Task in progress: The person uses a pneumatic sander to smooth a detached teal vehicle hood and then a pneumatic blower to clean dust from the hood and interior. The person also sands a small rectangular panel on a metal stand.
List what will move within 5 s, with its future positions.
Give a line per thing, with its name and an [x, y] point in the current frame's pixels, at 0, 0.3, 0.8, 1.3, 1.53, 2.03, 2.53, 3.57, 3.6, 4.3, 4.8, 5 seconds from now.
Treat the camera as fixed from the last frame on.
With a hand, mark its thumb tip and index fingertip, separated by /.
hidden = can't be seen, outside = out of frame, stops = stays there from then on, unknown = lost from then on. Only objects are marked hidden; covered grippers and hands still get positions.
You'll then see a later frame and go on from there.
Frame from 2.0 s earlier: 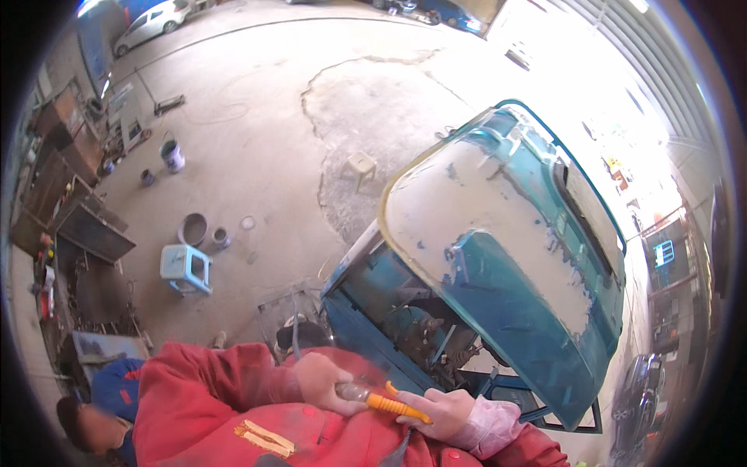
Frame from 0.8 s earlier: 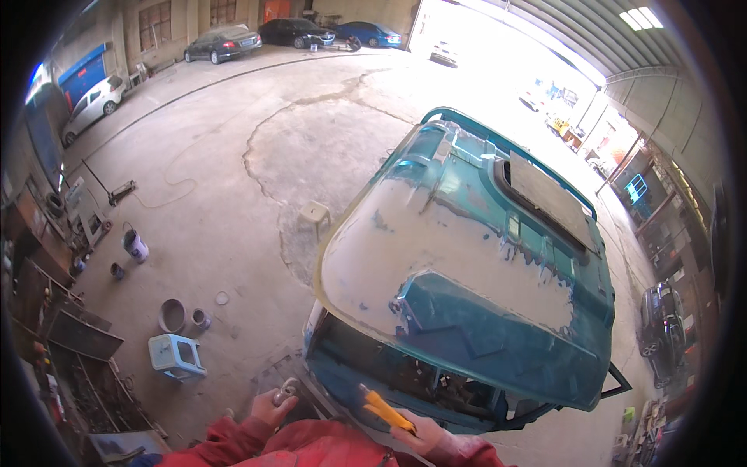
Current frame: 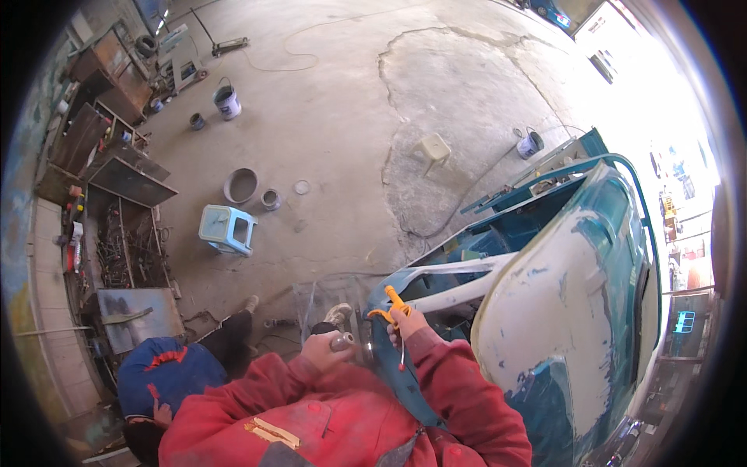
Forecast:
orange air blow gun: [394, 304] [407, 186] hidden hidden hidden hidden hidden [518, 314] [518, 314] hidden hidden hidden
black air hose with metal coupler: [341, 342] [349, 310] [483, 398] [513, 339] [509, 339] [505, 342] [517, 339] [493, 453] [503, 460] outside [381, 443] [380, 441]
rectangular metal panel: [647, 326] [647, 326] [647, 326] [647, 326] [647, 326] [641, 319] [654, 340] outside outside outside [326, 462] [324, 458]
left hand: [354, 350]/[344, 344] [353, 327]/[346, 323] [489, 411]/[509, 393] [514, 347]/[531, 316] [511, 346]/[526, 316] [507, 344]/[521, 319] [519, 346]/[534, 318] outside/[510, 461] outside outside [370, 451]/[366, 445] [369, 448]/[367, 441]
right hand: [390, 309]/[390, 315] [372, 258]/[397, 241] [599, 345]/[593, 331] [637, 361]/[630, 356] [635, 365]/[626, 366] [629, 374]/[624, 374] [632, 376]/[630, 374] outside outside outside outside outside

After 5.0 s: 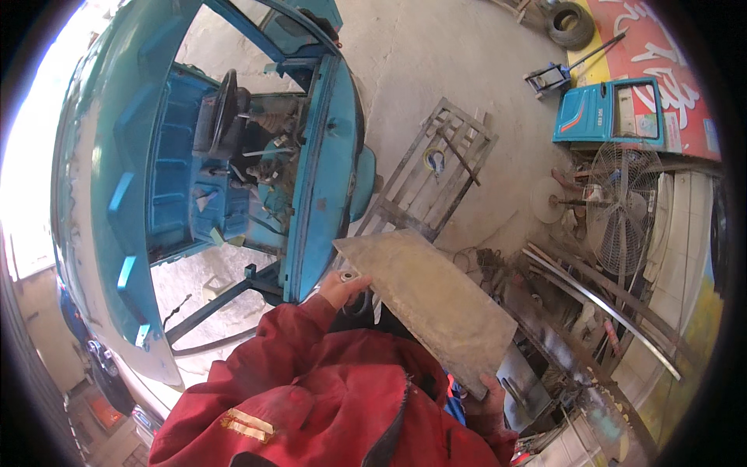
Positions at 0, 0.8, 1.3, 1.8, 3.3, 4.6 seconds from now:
black air hose with metal coupler: [348, 277] [354, 203] [342, 256] [374, 252] [393, 251] [378, 307]
rectangular metal panel: [432, 301] [451, 311] [428, 268] [417, 219] [417, 213] [417, 213]
blue pneumatic sander with yellow pad: [434, 161] [434, 161] [434, 161] [434, 161] [424, 158] [426, 305]
left hand: [368, 278]/[358, 291] [377, 212]/[374, 201] [359, 255]/[357, 249] [386, 252]/[384, 249] [396, 255]/[395, 240] [379, 313]/[384, 303]
right hand: [484, 377]/[473, 362] [458, 365]/[461, 347] [442, 306]/[441, 294] [440, 259]/[440, 253] [445, 168]/[449, 155] [424, 314]/[425, 309]

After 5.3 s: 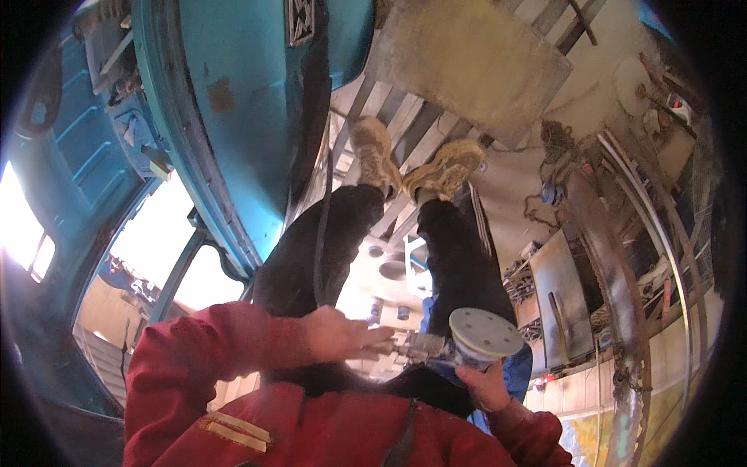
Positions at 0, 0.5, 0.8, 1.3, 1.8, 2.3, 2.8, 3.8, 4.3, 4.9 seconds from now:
black air hose with metal coupler: [379, 347] [384, 345] [385, 343] [384, 352] [416, 312] [501, 244] [566, 188] [573, 165] [566, 215] [568, 177]
rectangular metal panel: [469, 64] [469, 64] [469, 64] [469, 64] [469, 64] [469, 64] [469, 64] [484, 36] [485, 37] [484, 18]
blue pneumatic sander with yellow pad: [479, 344] [489, 334] [491, 333] [495, 343] [524, 292] [581, 176] [626, 145] [640, 131] [632, 177] [622, 116]
left hand: [370, 359]/[391, 329] [373, 355]/[390, 330] [377, 359]/[387, 330] [377, 371]/[372, 344] [420, 333]/[405, 310] [501, 266]/[493, 234] [454, 123]/[447, 134] [449, 68]/[440, 77] [515, 142]/[530, 129] [505, 153]/[497, 145]
right hand: [455, 370]/[468, 334] [469, 362]/[473, 327] [467, 365]/[475, 330] [460, 385]/[465, 350] [509, 321]/[515, 285] [584, 194]/[585, 184] [634, 156]/[638, 159] [642, 129]/[654, 138] [633, 192]/[648, 198] [616, 117]/[637, 127]

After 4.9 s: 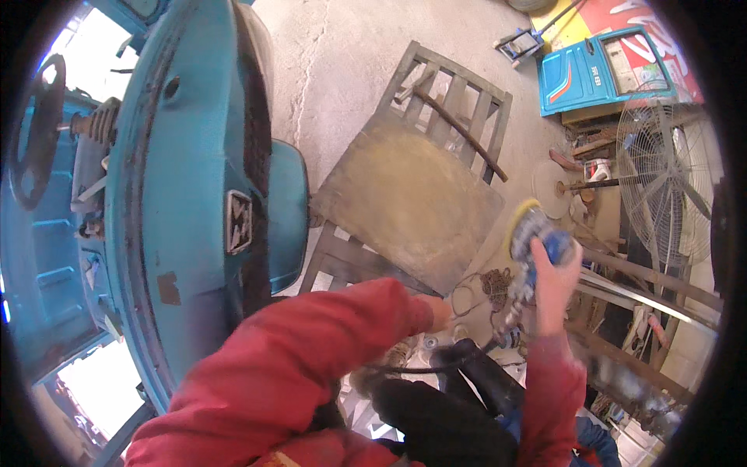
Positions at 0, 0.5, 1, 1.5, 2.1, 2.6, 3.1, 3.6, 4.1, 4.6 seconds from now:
black air hose with metal coupler: [509, 323] [439, 284] [429, 268] [436, 256] [428, 254] [417, 248] [407, 252] [404, 255] [380, 282] [384, 298]
blue pneumatic sander with yellow pad: [539, 239] [439, 209] [426, 182] [436, 181] [422, 181] [403, 170] [398, 176] [389, 173] [347, 182] [349, 202]
left hand: [446, 326]/[437, 321] [420, 357]/[409, 343] [227, 130]/[229, 101] [237, 158]/[251, 117] [237, 171]/[249, 126] [238, 168]/[247, 125] [244, 163]/[250, 124] [239, 153]/[247, 125] stops
right hand: [537, 241]/[559, 234] [434, 212]/[460, 201] [420, 186]/[446, 171] [426, 189]/[457, 170] [417, 187]/[443, 170] [399, 175]/[427, 155] [390, 181]/[419, 161] [381, 183]/[408, 159] [343, 189]/[360, 157] [347, 211]/[362, 177]

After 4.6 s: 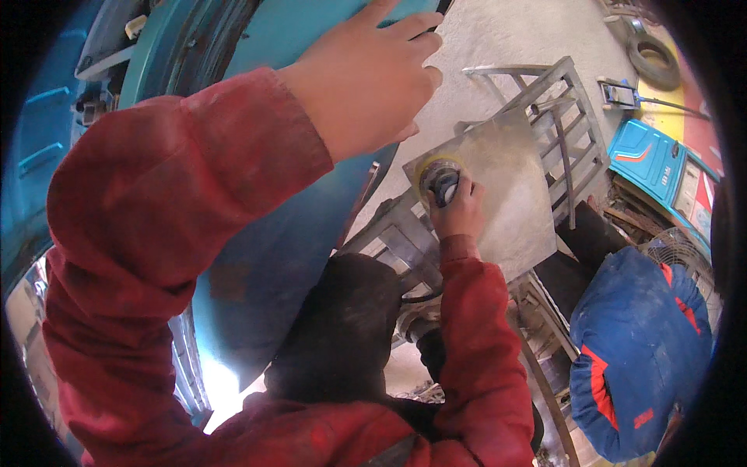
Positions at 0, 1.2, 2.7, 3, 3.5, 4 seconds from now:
black air hose with metal coupler: [434, 294] [478, 229] [502, 259] [496, 255] [501, 249] [502, 246]
blue pneumatic sander with yellow pad: [440, 180] [498, 147] [535, 213] [530, 202] [533, 196] [533, 191]
left hand: [406, 109]/[419, 72] [397, 114]/[421, 68] [373, 117]/[418, 68] stops
right hand: [434, 188]/[465, 162] [491, 155]/[523, 150] [531, 209]/[555, 218] [525, 201]/[550, 209] [528, 194]/[554, 201] [528, 191]/[554, 198]

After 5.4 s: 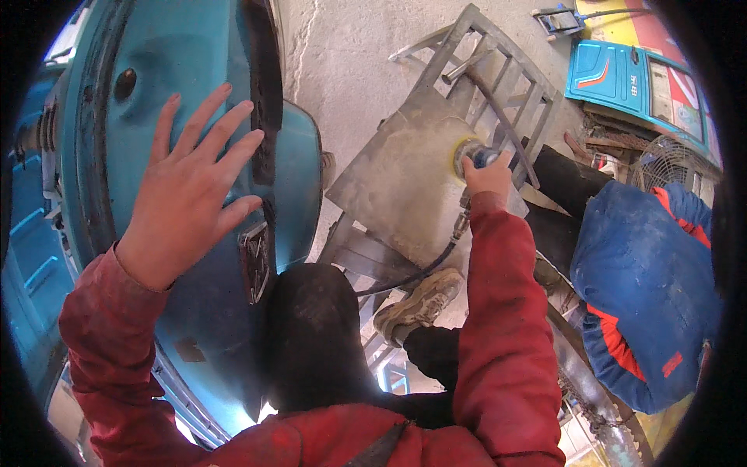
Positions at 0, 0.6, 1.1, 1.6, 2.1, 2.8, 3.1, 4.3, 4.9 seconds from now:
black air hose with metal coupler: [460, 228] [451, 227] [436, 212] [434, 201] [430, 201] [440, 213] [466, 239] [456, 253] [469, 254]
blue pneumatic sander with yellow pad: [475, 159] [465, 155] [438, 135] [436, 122] [431, 123] [447, 137] [490, 182] [486, 194] [500, 204]
right hand: [462, 154]/[496, 150] [455, 152]/[487, 146] [427, 136]/[466, 118] [425, 126]/[463, 111] [424, 127]/[462, 114] [443, 146]/[477, 138] [479, 176]/[510, 176] [481, 197]/[511, 200] [495, 197]/[523, 201]

